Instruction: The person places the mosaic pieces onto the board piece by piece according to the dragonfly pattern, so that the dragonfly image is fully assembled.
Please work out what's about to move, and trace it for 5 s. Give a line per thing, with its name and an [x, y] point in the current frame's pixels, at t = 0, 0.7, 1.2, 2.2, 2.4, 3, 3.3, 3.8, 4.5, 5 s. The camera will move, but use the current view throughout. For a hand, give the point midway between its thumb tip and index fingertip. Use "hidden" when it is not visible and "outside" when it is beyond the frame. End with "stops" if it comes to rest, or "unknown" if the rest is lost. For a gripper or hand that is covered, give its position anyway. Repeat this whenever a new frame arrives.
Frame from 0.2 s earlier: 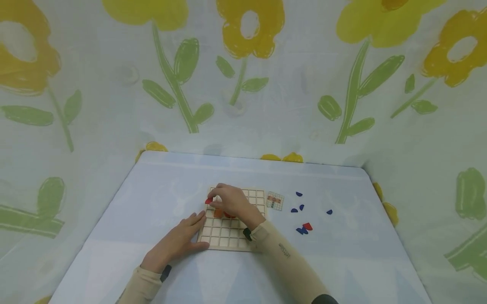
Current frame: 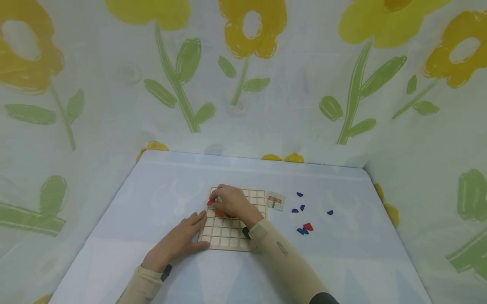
right hand: [208, 205] [208, 207] [208, 208] [211, 206] [216, 207] [245, 205] [268, 209] [301, 224] [306, 227] [309, 228]

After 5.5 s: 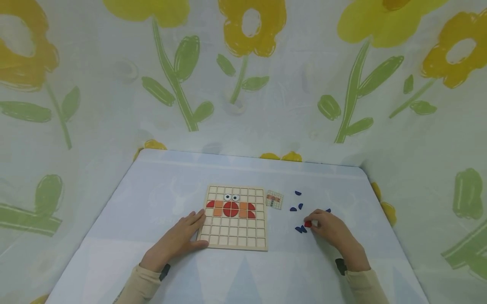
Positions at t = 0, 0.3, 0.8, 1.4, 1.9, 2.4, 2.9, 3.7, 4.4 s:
red quarter-circle mosaic piece: [307, 224] [308, 223] [301, 217] [267, 203] [244, 201] [223, 202] [213, 209] [210, 212] [209, 213]
right hand: [308, 227] [307, 227] [300, 221] [266, 206] [242, 204] [221, 205] [210, 212] stops

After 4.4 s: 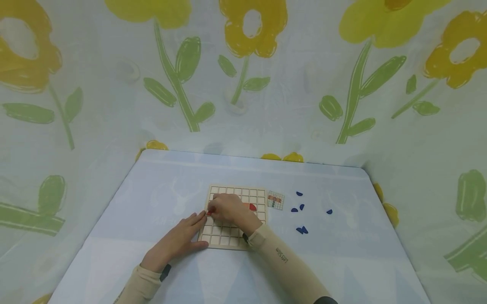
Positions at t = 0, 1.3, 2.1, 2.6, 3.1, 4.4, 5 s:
blue half-circle mosaic piece: [294, 209] hidden [292, 211] [291, 213] [291, 214] [258, 209] [227, 222]
right hand: [209, 215] [278, 205] [290, 215] [288, 218] [289, 220] [256, 213] [224, 225]

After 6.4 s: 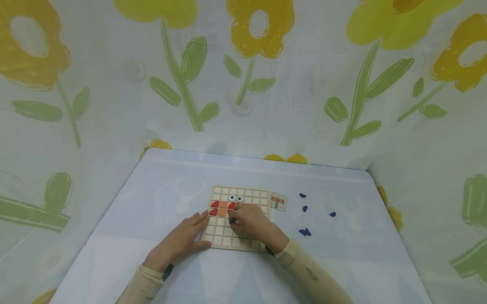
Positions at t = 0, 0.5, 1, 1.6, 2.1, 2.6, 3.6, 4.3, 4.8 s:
blue half-circle mosaic piece: [302, 195] [302, 195] [302, 195] [302, 195] [302, 198] [300, 204] [266, 207] [242, 217] [238, 222]
right hand: [228, 225] [230, 223] [262, 207] [302, 198] [300, 202] [298, 206] [264, 210] [240, 220] [235, 226]

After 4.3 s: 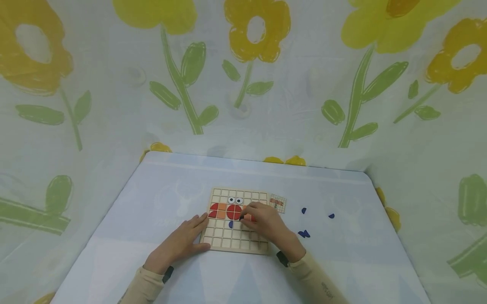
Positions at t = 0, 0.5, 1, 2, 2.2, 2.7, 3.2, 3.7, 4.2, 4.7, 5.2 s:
right hand: [239, 221] [235, 227] [233, 227] [237, 225] [240, 223] [272, 210] [302, 210] [305, 212] [302, 217] [300, 218] [297, 217]

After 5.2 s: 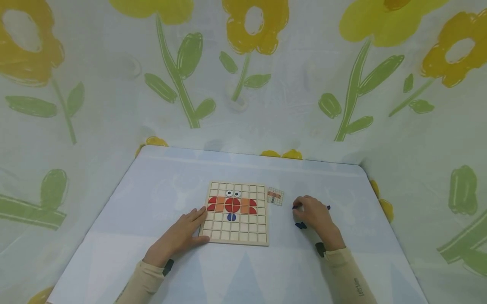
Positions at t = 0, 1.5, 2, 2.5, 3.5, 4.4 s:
blue half-circle mosaic piece: [295, 207] [228, 224] stops
right hand: [294, 210] [224, 226] [225, 229] [224, 230] [232, 229] [301, 201]

